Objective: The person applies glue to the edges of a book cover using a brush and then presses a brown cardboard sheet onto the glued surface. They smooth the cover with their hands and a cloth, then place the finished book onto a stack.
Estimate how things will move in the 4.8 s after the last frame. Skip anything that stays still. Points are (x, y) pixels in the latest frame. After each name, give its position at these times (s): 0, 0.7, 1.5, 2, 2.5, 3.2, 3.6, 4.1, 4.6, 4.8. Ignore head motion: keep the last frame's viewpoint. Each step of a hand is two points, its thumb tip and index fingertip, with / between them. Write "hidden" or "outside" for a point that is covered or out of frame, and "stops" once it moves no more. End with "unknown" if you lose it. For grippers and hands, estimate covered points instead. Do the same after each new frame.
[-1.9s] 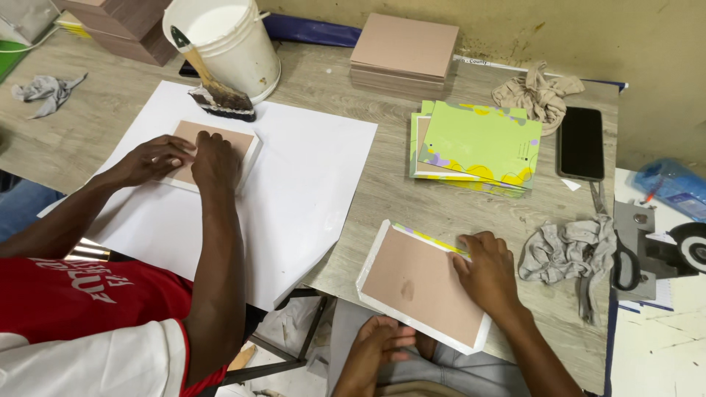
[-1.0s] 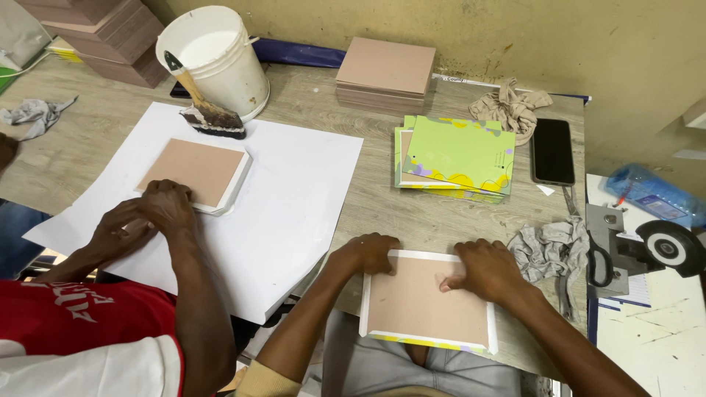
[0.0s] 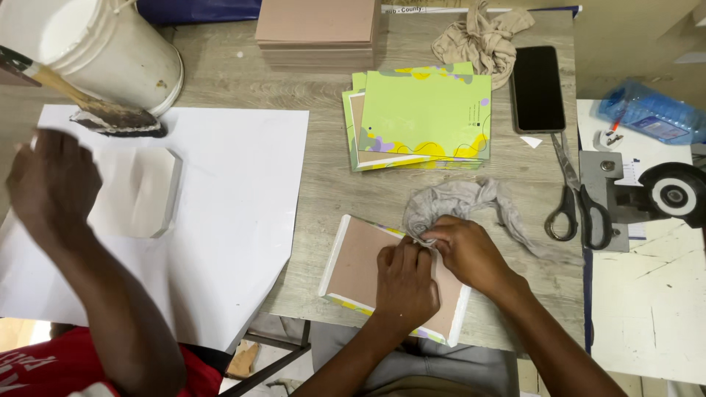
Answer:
brown board book cover with green paper edges: (394, 280) (392, 278) (395, 282) (394, 281) (399, 284) (449, 358) (460, 360) (420, 334) (387, 365) (382, 370)
grey cloth rag: (463, 206) (499, 211) (411, 197) (530, 232) (564, 228) stops
left hand: (422, 276)/(427, 258) (421, 274)/(407, 233) (401, 261)/(386, 243) (373, 258)/(372, 255) (354, 257)/(349, 235) (380, 295)/(374, 304) (403, 286)/(400, 290) (346, 344)/(393, 307) (363, 317)/(350, 343) (381, 327)/(377, 323)
right hand: (437, 243)/(419, 240) (442, 244)/(434, 240) (347, 210)/(351, 212) (499, 270)/(490, 262) (354, 219)/(354, 216) (398, 298)/(394, 315) (407, 292)/(410, 314) (442, 276)/(436, 279) (394, 340)/(369, 280) (375, 348)/(381, 338)

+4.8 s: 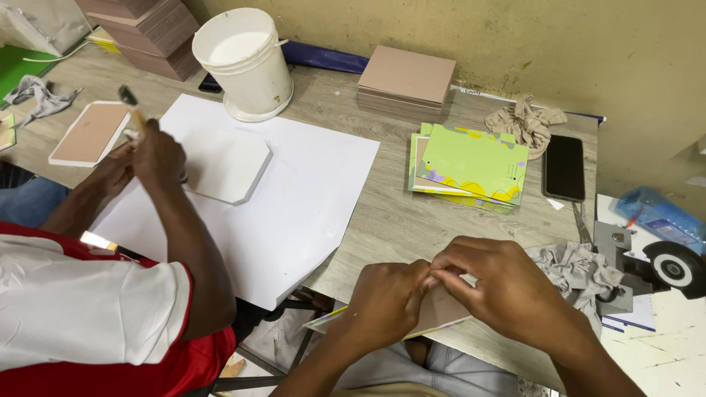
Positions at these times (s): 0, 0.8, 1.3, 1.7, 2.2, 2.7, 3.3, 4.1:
brown board book cover with green paper edges: (425, 309) (400, 284) (422, 296) (430, 282) (422, 281) (407, 289) (405, 295) (399, 297)
grey cloth rag: (576, 271) (576, 271) (576, 271) (576, 271) (576, 271) (572, 259) (487, 251) (483, 247)
left hand: (427, 282)/(423, 282) (376, 228)/(357, 241) (393, 228)/(405, 232) (417, 239)/(420, 220) (437, 251)/(443, 220) (421, 261)/(437, 248) (411, 263)/(414, 263) (404, 265)/(407, 261)
right hand: (429, 279)/(432, 278) (481, 239)/(454, 243) (482, 260)/(469, 255) (474, 237)/(467, 232) (443, 257)/(457, 238) (537, 262)/(532, 252) (427, 244)/(427, 241) (433, 247)/(430, 249)

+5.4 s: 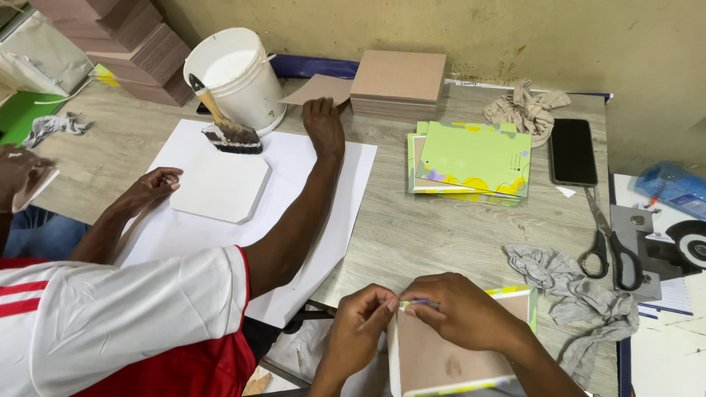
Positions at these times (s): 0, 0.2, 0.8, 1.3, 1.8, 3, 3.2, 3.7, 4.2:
brown board book cover with green paper edges: (463, 344) (475, 354) (484, 367) (462, 330) (452, 333) (432, 340) (436, 326) (450, 356) (428, 281)
left hand: (396, 301)/(397, 313) (408, 300)/(409, 305) (438, 303)/(436, 319) (406, 314)/(402, 334) (450, 314)/(445, 320) (407, 268)/(390, 293) (395, 259)/(379, 287) (413, 296)/(424, 305) (425, 238)/(422, 216)
right hand: (404, 309)/(398, 306) (420, 304)/(416, 309) (443, 313)/(443, 323) (499, 275)/(491, 289) (466, 318)/(457, 281) (515, 305)/(484, 300) (504, 303)/(498, 329) (491, 305)/(479, 300) (445, 264)/(466, 237)

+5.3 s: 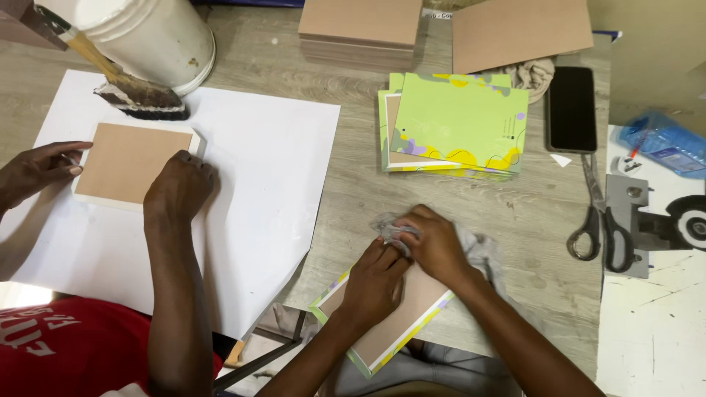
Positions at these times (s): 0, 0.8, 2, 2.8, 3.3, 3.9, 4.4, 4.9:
brown board book cover with green paper edges: (386, 302) (373, 300) (382, 297) (421, 253) (443, 135) (430, 211) (394, 263) (395, 267)
grey cloth rag: (463, 243) (500, 280) (519, 280) (549, 290) stops
stack of green book covers: (455, 124) (455, 124) (455, 124) (455, 124) (455, 124) (433, 187) (387, 231) (389, 237)
left hand: (394, 271)/(411, 259) (382, 266)/(400, 266) (372, 357)/(385, 374) (353, 299)/(365, 326) (393, 108)/(383, 121) (407, 198)/(380, 183) (283, 281)/(303, 193) (322, 261)/(309, 195)
right hand: (395, 237)/(394, 225) (445, 285)/(453, 291) (520, 227)/(548, 199) (487, 290)/(496, 266) (499, 114)/(512, 124) (474, 194)/(482, 169) (444, 256)/(478, 181) (449, 265)/(484, 199)

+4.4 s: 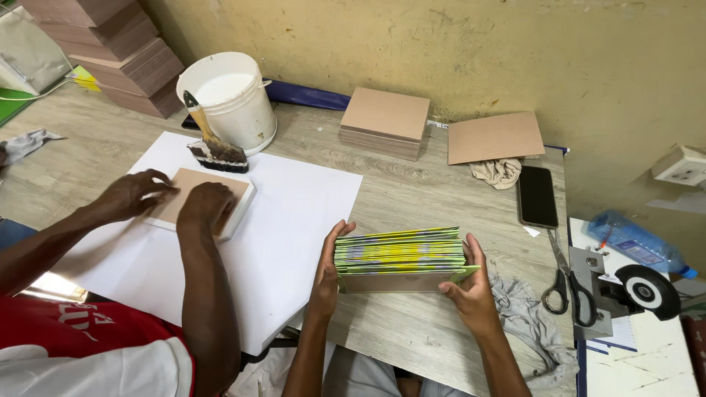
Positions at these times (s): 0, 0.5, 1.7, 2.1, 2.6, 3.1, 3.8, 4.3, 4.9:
brown board book cover with green paper edges: (403, 281) (404, 283) (404, 288) hidden hidden hidden (451, 197) (448, 198) (444, 194)
stack of green book covers: (399, 256) (401, 260) (408, 268) (417, 291) (428, 297) (430, 299) (450, 203) (447, 202) (443, 199)
left hand: (327, 267)/(343, 221) (352, 265)/(346, 223) (348, 253)/(361, 262) (361, 273)/(376, 278) (396, 309)/(373, 288) (400, 311)/(379, 292) (431, 165)/(404, 176) (436, 167)/(401, 155) (275, 217)/(285, 220)
right hand: (441, 282)/(469, 236) (444, 282)/(473, 245) (448, 260)/(449, 260) (465, 291)/(461, 287) (469, 314)/(483, 285) (468, 312)/(474, 294) (488, 172)/(489, 198) (472, 186)/(499, 179) (497, 305)/(485, 309)

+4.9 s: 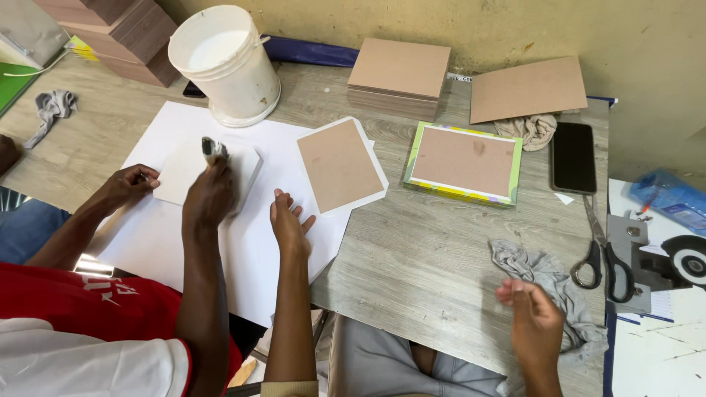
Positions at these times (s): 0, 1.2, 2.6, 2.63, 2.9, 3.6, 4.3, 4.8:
grey cloth rag: (546, 287) (546, 287) (498, 249) (497, 246) (507, 257) (504, 257) (511, 264) (443, 216)
brown board book cover with white paper flaps: (341, 165) (401, 299) (415, 298) (414, 296) (418, 300) stops
left hand: (277, 192)/(290, 194) (362, 282)/(374, 275) (441, 280)/(447, 276) (441, 280)/(446, 277) (439, 275)/(447, 278) (437, 283)/(435, 259) (428, 278)/(412, 247) (417, 275)/(407, 266)
right hand: (518, 285)/(504, 288) (472, 307)/(483, 276) (450, 263)/(445, 262) (456, 268)/(451, 267) (457, 267)/(449, 274) (464, 279)/(454, 276) (470, 285)/(461, 284) (402, 242)/(400, 243)

